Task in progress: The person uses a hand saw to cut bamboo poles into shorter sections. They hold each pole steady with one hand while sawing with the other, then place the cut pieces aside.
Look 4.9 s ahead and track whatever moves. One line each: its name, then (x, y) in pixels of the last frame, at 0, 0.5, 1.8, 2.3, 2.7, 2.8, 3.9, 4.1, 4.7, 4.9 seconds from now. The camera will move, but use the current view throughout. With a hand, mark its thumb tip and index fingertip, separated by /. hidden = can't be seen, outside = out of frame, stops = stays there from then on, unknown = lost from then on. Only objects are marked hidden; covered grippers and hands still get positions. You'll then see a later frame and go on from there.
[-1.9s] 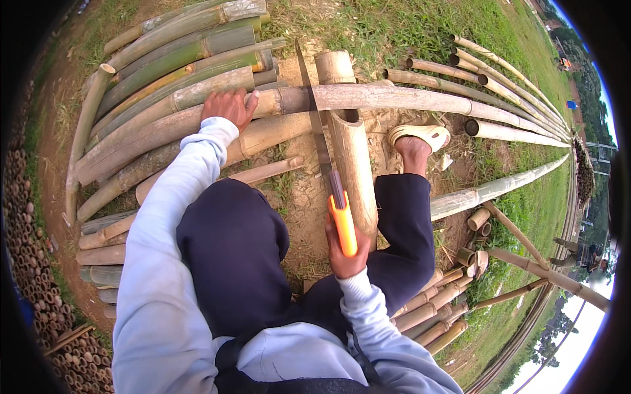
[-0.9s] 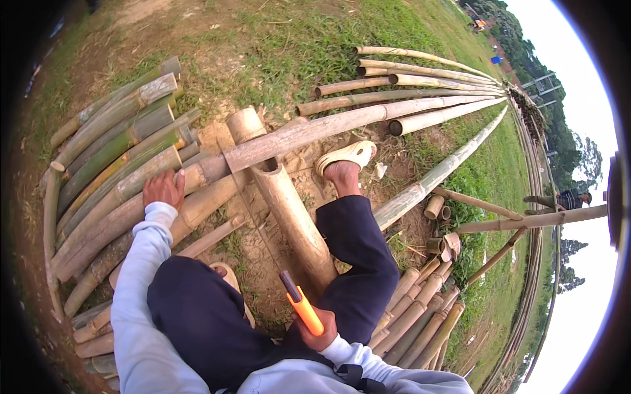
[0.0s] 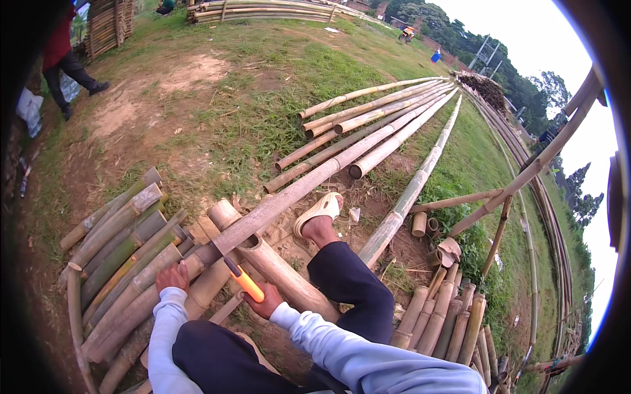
hand saw with orange handle: (225, 260) (216, 246) (244, 277) (232, 258) (236, 256) (230, 254) (236, 261) (278, 313) (275, 310) (229, 253)
long pale bamboo pole: (311, 180) (315, 180) (278, 204) (274, 207) (273, 208) (271, 209) (278, 206) (272, 207) (272, 208) (279, 204)
short tan bamboo section: (140, 305) (140, 307) (147, 303) (148, 300) (150, 299) (149, 300) (147, 300) (147, 303) (150, 302) (150, 297)
right hand: (245, 299)/(251, 296) (240, 290)/(247, 288) (267, 315)/(273, 315) (251, 299)/(258, 301) (252, 295)/(258, 299) (247, 292)/(252, 294) (260, 302)/(269, 306) (302, 348)/(300, 340) (303, 348)/(298, 338) (251, 295)/(255, 295)

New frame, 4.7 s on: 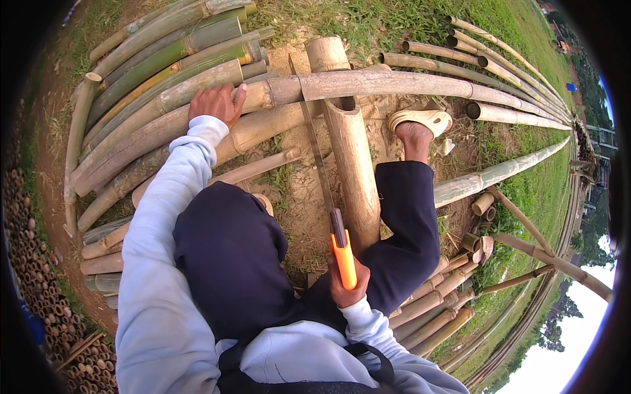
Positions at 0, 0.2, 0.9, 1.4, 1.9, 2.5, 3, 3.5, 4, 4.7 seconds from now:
hand saw with orange handle: (328, 197) (314, 100) (318, 138) (321, 161) (389, 164) (399, 184) (396, 191) (402, 189) (435, 184) (478, 192)
long pale bamboo pole: (406, 83) (417, 85) (409, 83) (420, 98) (420, 98) (420, 98) (420, 98) (420, 98) (420, 98) (457, 90)
short tan bamboo section: (172, 125) (176, 117) (172, 121) (169, 122) (159, 146) (153, 289) (167, 289) (165, 285) (136, 237) (136, 237)
left hand: (244, 88)/(229, 96) (247, 82)/(231, 91) (245, 86)/(227, 91) (238, 90)/(221, 89) (185, 122)/(175, 138) (159, 296)/(158, 293) (181, 298)/(177, 292) (167, 295)/(151, 293) (210, 238)/(196, 215) (369, 95)/(370, 62)
right hand: (331, 259)/(334, 244) (312, 165)/(317, 167) (322, 202)/(327, 197) (321, 214)/(326, 211) (381, 254)/(380, 250) (397, 243)/(389, 254) (397, 247)/(390, 255) (402, 246)/(396, 257) (417, 248)/(414, 247) (441, 235)/(441, 232)

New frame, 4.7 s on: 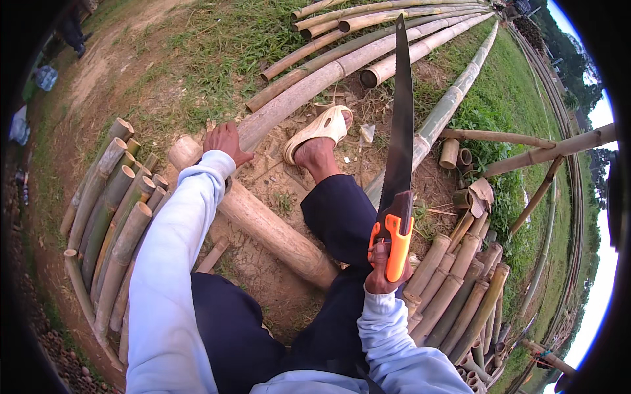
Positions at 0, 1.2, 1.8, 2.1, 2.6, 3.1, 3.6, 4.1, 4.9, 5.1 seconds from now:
hand saw with orange handle: (398, 167) (422, 168) (396, 164) (391, 163) (390, 158) (397, 156) (393, 154) (388, 157) (290, 202) (263, 206)
long pale bamboo pole: (311, 87) (261, 135) (219, 159) (219, 159) (219, 159) (219, 159) (219, 159) (219, 159) (219, 159) (230, 150)
thin bamboo measuring stick: (159, 334) (159, 334) (159, 334) (181, 304) (176, 301) (110, 294) (119, 260) (121, 252) (140, 243) (141, 240)
left hand: (249, 155)/(232, 127) (125, 322)/(107, 297) (164, 302)/(152, 290) (199, 295)/(187, 284) (186, 298)/(177, 284) (120, 285)/(117, 266) (133, 248)/(126, 225) (142, 240)/(130, 229) (154, 241)/(134, 224) (169, 235)/(143, 208)
right hand: (381, 243)/(381, 238) (397, 233)/(394, 234) (388, 224)/(383, 232) (388, 221)/(383, 231) (387, 215)/(384, 222) (390, 215)/(385, 221) (389, 215)/(386, 222) (383, 219)/(379, 227) (320, 262)/(319, 249) (301, 270)/(299, 256)

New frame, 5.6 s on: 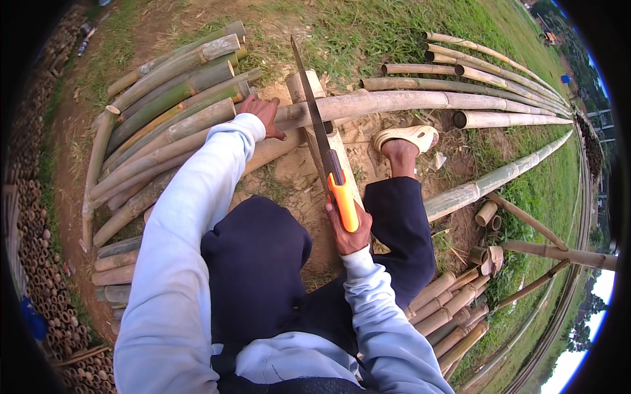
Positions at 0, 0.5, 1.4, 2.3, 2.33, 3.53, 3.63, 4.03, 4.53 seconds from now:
hand saw with orange handle: (324, 146) (316, 145) (298, 139) (319, 213) (317, 211) (292, 113) (292, 115) (298, 119) (298, 121)
long pale bamboo pole: (355, 103) (357, 105) (344, 108) (337, 110) (336, 110) (336, 105) (336, 105) (327, 105) (318, 108)
thin bamboo measuring stick: (212, 135) (207, 137) (204, 139) (199, 140) (200, 140) (220, 190) stops
left hand: (283, 138)/(272, 107) (277, 132)/(269, 120) (269, 139)/(261, 125) (266, 141)/(259, 127) (266, 143)/(260, 128) (246, 124)/(235, 99) (234, 110)/(226, 97) (277, 138)/(263, 100) (227, 152)/(212, 130)
right hand: (329, 204)/(334, 202) (322, 203)/(329, 199) (302, 198)/(308, 197) (316, 265)/(319, 254) (320, 277)/(322, 261) (294, 164)/(302, 173) (293, 164)/(300, 173) (299, 169)/(302, 168) (300, 169)/(302, 168)

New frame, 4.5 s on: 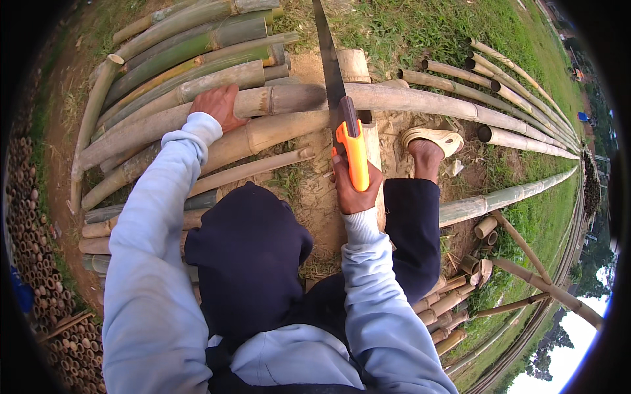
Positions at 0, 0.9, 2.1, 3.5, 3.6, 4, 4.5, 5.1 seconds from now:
hand saw with orange handle: (341, 103) (344, 212) (347, 213) (339, 120) (343, 177) (343, 103) (343, 111) (340, 126)
long pale bamboo pole: (370, 97) (377, 96) (378, 95) (386, 98) stops
right hand: (335, 158)/(336, 156) (333, 279)/(336, 273) (338, 273)/(341, 265) (330, 181)/(334, 189) (334, 245)/(336, 245) (330, 168)/(335, 179) (337, 171)/(339, 178) (331, 189)/(335, 196)

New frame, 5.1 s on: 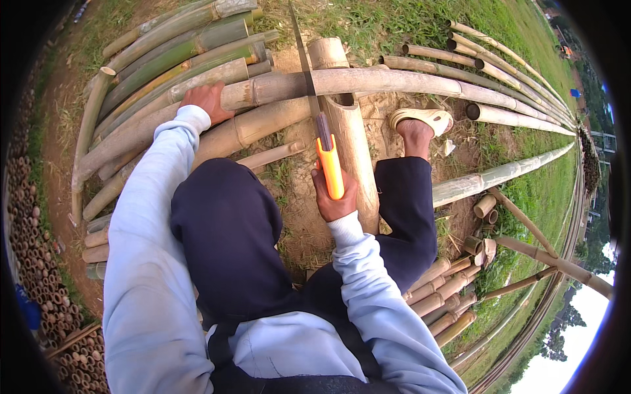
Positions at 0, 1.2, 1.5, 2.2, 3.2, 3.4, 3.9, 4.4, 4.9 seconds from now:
hand saw with orange handle: (318, 112) (315, 114) (331, 172) (317, 100) (329, 190) (316, 103) (315, 90) (319, 112) (324, 153)
right hand: (316, 174)/(322, 181) (310, 174)/(317, 181) (329, 226)/(336, 216) (315, 152)/(320, 158) (330, 254)/(333, 247) (311, 160)/(319, 166) (312, 140)/(319, 149) (316, 168)/(320, 172) (326, 209)/(328, 207)

